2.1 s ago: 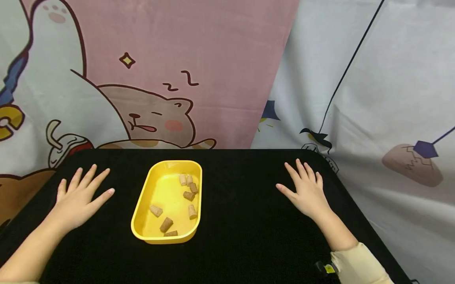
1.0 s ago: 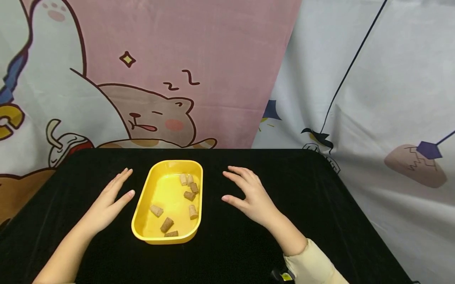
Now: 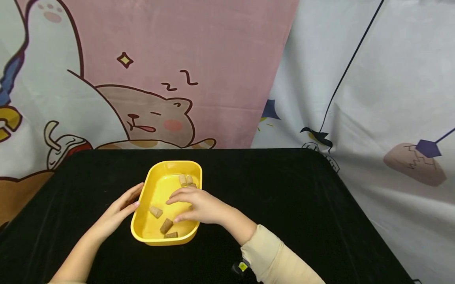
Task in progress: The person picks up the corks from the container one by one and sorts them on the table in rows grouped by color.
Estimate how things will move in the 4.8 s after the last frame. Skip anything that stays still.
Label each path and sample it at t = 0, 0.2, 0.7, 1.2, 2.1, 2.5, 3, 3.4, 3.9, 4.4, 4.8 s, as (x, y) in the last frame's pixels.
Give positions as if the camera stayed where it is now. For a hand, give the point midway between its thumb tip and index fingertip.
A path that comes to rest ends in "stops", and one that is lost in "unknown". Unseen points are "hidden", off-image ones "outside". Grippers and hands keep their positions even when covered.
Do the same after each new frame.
dark brown cork: (166, 226) (166, 226) (166, 226) (166, 225) (163, 222) (163, 215) (172, 205) (190, 191) (212, 179) (223, 180) (228, 181)
right hand: (175, 213) (173, 216) (172, 221) (171, 226) (167, 223) (168, 217) (178, 208) (195, 195) (216, 183) (228, 183) (232, 184)

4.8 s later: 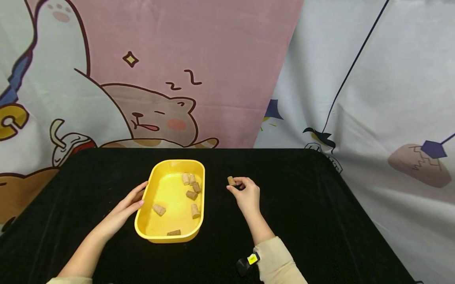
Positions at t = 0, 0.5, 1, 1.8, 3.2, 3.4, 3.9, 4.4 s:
right hand: (235, 184) (234, 187) (234, 187) (232, 182) (182, 217) (178, 224) (176, 232) (177, 235)

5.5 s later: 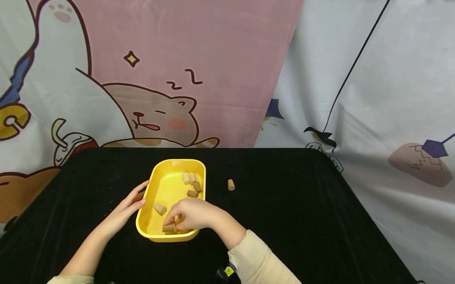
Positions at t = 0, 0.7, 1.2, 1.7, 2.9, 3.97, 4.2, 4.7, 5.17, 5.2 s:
dark brown cork: (169, 227) (175, 215) (192, 201) (217, 183) (243, 181) stops
right hand: (173, 228) (180, 218) (197, 204) (222, 186) (248, 182) (247, 184) (247, 182) (240, 177) (224, 178) (222, 178)

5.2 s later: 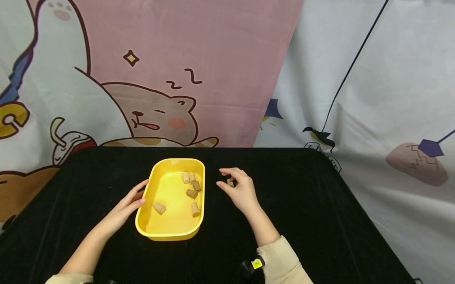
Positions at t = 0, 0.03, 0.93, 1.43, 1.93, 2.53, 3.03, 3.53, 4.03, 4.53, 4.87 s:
dark brown cork: (192, 193) (192, 193) (192, 193) (192, 193) (191, 194) (191, 194) (189, 188) (190, 182) (204, 180) (227, 178) (240, 177)
right hand: (223, 177) (221, 177) (193, 188) (193, 192) (194, 193) (194, 194) (191, 190) (193, 184) (207, 181) (231, 178) (246, 177)

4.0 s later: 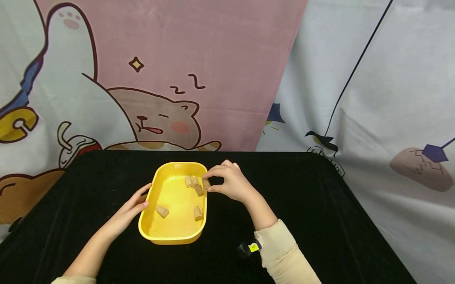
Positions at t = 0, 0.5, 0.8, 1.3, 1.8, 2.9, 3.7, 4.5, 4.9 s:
dark brown cork: (206, 184) (229, 181) (243, 180) (252, 184) stops
right hand: (210, 185) (234, 181) (248, 181) (258, 184) (260, 187) (261, 183) (233, 178) (204, 180) (200, 182)

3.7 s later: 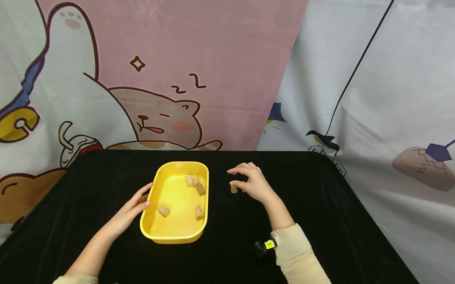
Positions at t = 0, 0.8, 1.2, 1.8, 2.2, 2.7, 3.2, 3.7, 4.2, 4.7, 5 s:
dark brown cork: (200, 189) (200, 189) (200, 189) (200, 189) (200, 189) (199, 190) (198, 189) (196, 188) (193, 183) (194, 177) (199, 173)
right hand: (234, 178) (205, 180) (201, 181) (200, 189) (202, 190) (202, 191) (203, 191) (202, 189) (196, 186) (200, 180) (204, 176)

